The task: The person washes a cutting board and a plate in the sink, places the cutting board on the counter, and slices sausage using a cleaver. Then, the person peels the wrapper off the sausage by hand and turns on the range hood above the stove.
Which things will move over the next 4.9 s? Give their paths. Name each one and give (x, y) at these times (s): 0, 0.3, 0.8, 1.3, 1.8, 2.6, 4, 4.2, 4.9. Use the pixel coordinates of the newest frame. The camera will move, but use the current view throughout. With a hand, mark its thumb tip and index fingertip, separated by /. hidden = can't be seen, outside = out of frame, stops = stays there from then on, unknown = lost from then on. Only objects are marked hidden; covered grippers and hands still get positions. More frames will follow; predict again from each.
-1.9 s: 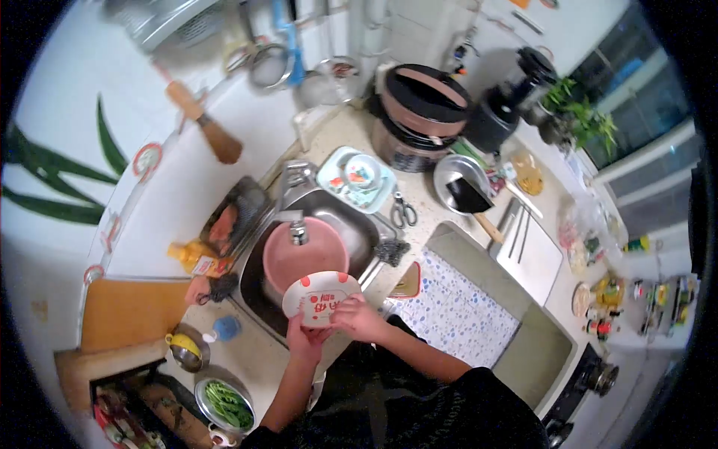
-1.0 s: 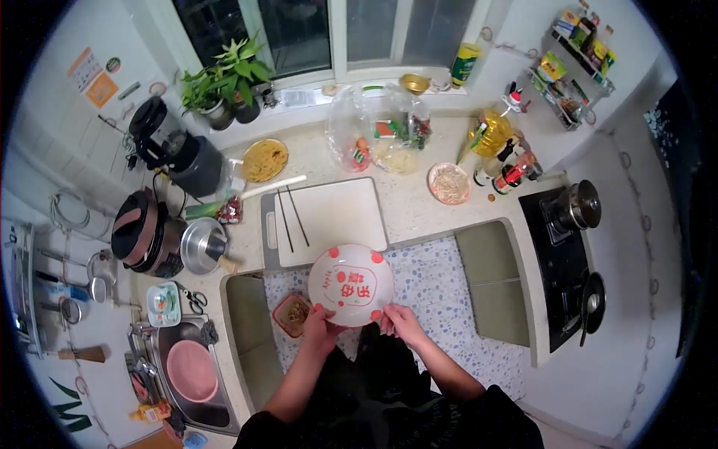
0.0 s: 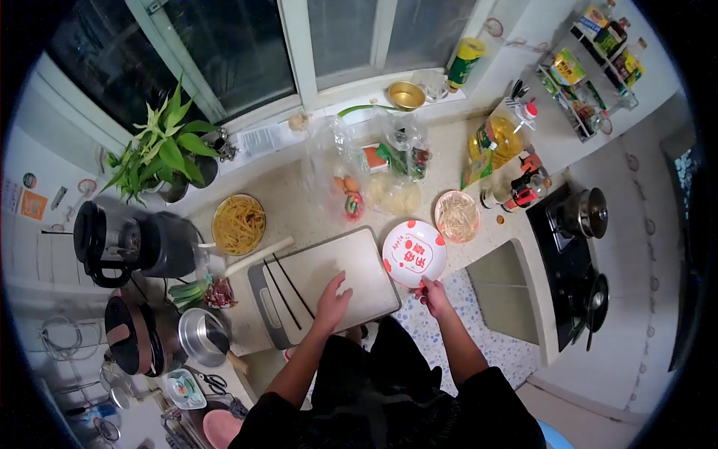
thick pink sausage chunk: (353, 204) (353, 204) (352, 198) (355, 196) (320, 283) (314, 290) stops
cleaver with wooden handle: (223, 346) (223, 346) (223, 346) (223, 346) (223, 346) (223, 346) (357, 283) (370, 282) (345, 299)
left hand: (351, 291)/(342, 273) (360, 236)/(354, 220) (359, 196)/(353, 193) (363, 201)/(347, 176) (324, 293)/(314, 266) (273, 364)/(285, 354) (336, 360)/(330, 341) (318, 314)/(310, 297) (322, 296)/(320, 284)
right hand: (424, 277)/(419, 284) (425, 274)/(420, 281) (426, 270)/(423, 275) (429, 267)/(425, 273) (369, 300)/(365, 289) (360, 318)/(353, 304) (358, 336)/(361, 327) (378, 324)/(378, 325) (354, 330)/(361, 328)

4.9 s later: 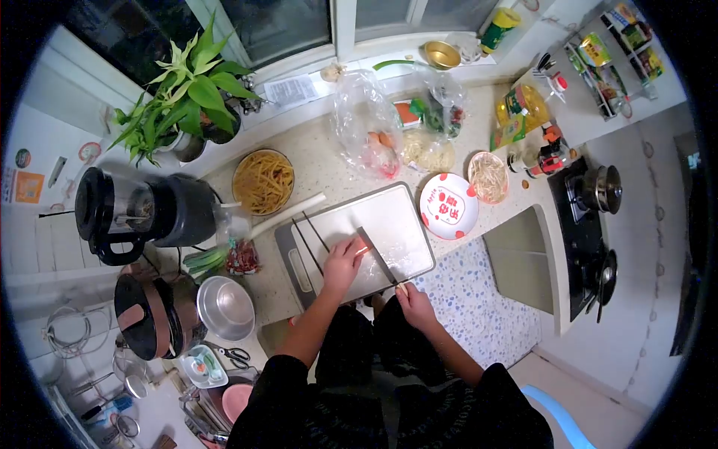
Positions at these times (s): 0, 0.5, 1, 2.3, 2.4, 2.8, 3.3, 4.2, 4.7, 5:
thick pink sausage chunk: (355, 248) (354, 248) (356, 247) (357, 244) (358, 245) (356, 245) (356, 245) (353, 244) (338, 236) (333, 228)
cleaver with wooden handle: (379, 259) (373, 263) (375, 260) (390, 248) (386, 251) (380, 257) (377, 258) (375, 258) (403, 263) (397, 243)
left hand: (361, 255)/(360, 242) (362, 253)/(360, 246) (362, 252)/(360, 245) (360, 253)/(358, 241) (361, 254)/(359, 242) (359, 254)/(356, 241) (362, 253)/(358, 242) (359, 252)/(350, 237) (340, 236)/(334, 226) (341, 234)/(333, 221)
right hand: (398, 291)/(402, 288) (391, 293)/(400, 291) (390, 285)/(399, 285) (408, 279)/(407, 279) (405, 282)/(405, 282) (398, 286)/(400, 281) (394, 282)/(399, 283) (393, 285)/(403, 284) (420, 297)/(424, 298) (409, 281)/(419, 275)

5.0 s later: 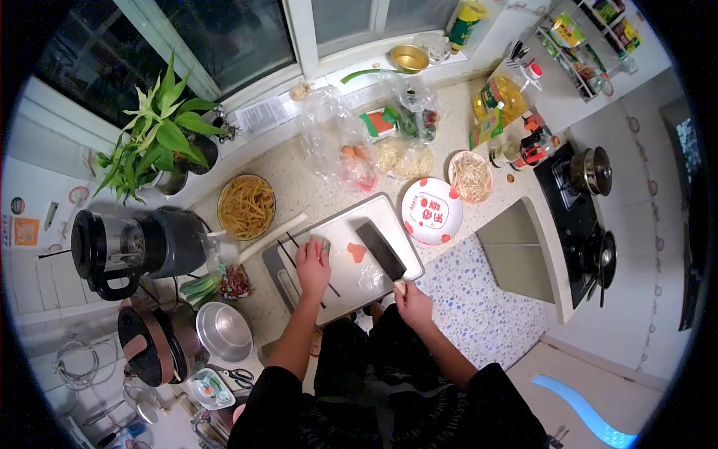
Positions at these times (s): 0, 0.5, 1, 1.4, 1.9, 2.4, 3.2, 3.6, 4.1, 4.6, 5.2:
thick pink sausage chunk: (317, 246) (310, 246) (310, 246) (310, 246) (310, 246) (310, 246) (310, 246) (310, 246) (308, 244) (323, 284) (309, 285)
cleaver with wooden handle: (383, 254) (386, 241) (382, 238) stops
left hand: (324, 252)/(315, 240) (361, 258)/(353, 243) (359, 257)/(355, 244) (352, 251)/(353, 243) (345, 269)/(339, 260) (338, 316)/(334, 310) (303, 374)/(299, 372) (304, 358)/(305, 351) (322, 320)/(323, 311) (307, 280)/(309, 265) (321, 303)/(290, 264)
right hand: (396, 291)/(406, 283) (393, 278)/(404, 269) (391, 273)/(402, 263) (397, 277)/(406, 260) (365, 257)/(357, 243) (350, 254)/(345, 246) (307, 374)/(303, 365) (313, 314)/(318, 303) (304, 257)/(307, 236) (321, 308)/(313, 273) (323, 287)/(331, 299)

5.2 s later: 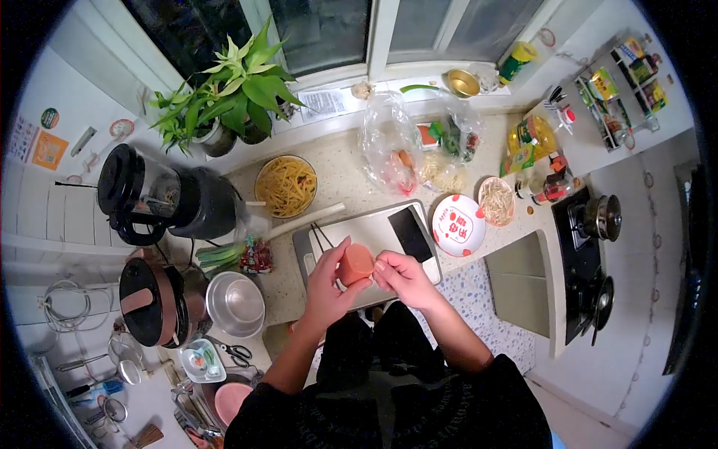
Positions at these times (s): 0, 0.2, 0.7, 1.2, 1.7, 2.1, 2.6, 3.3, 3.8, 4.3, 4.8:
thick pink sausage chunk: (356, 264) (360, 268) (370, 275) (370, 268) (361, 271) (363, 275) (360, 275) (361, 266) (364, 268) (354, 269) (358, 260)
peeled sausage wrapper: hidden (373, 275) (388, 278) (384, 283) (378, 287) (373, 291) (387, 282) (384, 309) (412, 308) (404, 298) (370, 285)
left hand: (369, 280)/(348, 239) (365, 281)/(361, 250) (365, 278)/(372, 255) (363, 273)/(362, 246) (368, 273)/(363, 252) (349, 258)/(371, 256) (336, 251)/(366, 251) (377, 277)/(368, 252) (359, 267)/(374, 251) (339, 249)/(352, 246) (340, 235)/(351, 238)
right hand: (376, 265)/(380, 278) (379, 271)/(379, 284) (394, 280)/(395, 293) (382, 276)/(381, 293) (376, 283)/(375, 296) (381, 293)/(390, 312) (391, 283)/(387, 267) (374, 291)/(370, 297) (407, 284)/(406, 291) (403, 277)/(413, 268) (376, 291)/(382, 293)

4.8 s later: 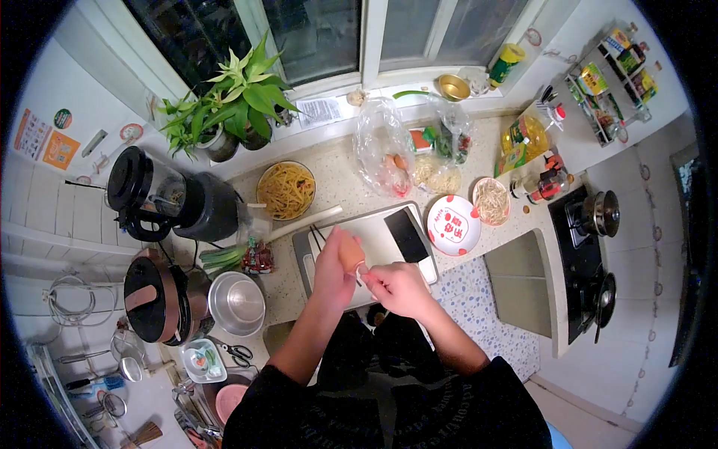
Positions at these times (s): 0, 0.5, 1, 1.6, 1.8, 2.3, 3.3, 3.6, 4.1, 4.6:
thick pink sausage chunk: (351, 254) (349, 248) (328, 241) (291, 290) (285, 324) (267, 400) (271, 411) (282, 396) (408, 383) (578, 344)
peeled sausage wrapper: (361, 275) (385, 299) (372, 304) (337, 289) (320, 315) hidden hidden hidden hidden hidden
left hand: (332, 229)/(344, 233) (331, 225)/(344, 230) (303, 226)/(323, 228) (262, 290)/(284, 279) (259, 330)/(277, 314) (249, 406)/(258, 392) (261, 414)/(265, 400) (281, 400)/(278, 385) (419, 392)/(410, 370) (578, 355)/(583, 335)
right hand: (367, 281)/(373, 283) (371, 281)/(375, 293) (365, 302)/(369, 302) (332, 301)/(337, 294) (315, 324)/(316, 318) (310, 362)/(318, 357) (317, 360)/(327, 360) (340, 358)/(343, 357) (454, 360)/(459, 351) (593, 358)/(602, 351)

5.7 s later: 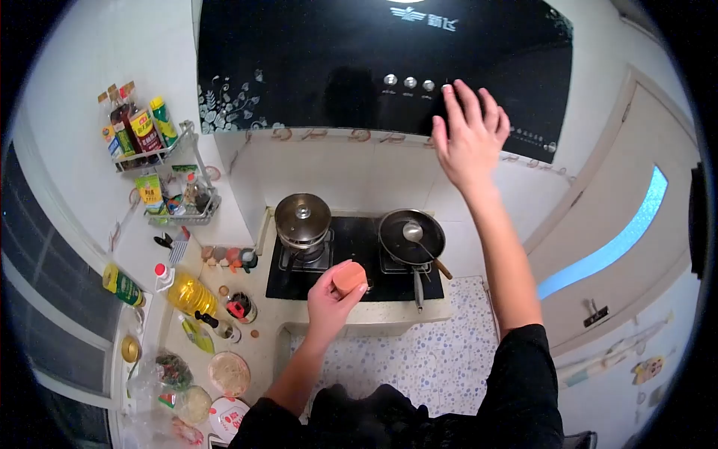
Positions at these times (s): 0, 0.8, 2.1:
thick pink sausage chunk: (349, 277) (298, 352) hidden
left hand: (363, 286)/(352, 264) (308, 359)/(286, 342) unknown
right hand: (441, 118)/(451, 89) (305, 350)/(300, 339) outside

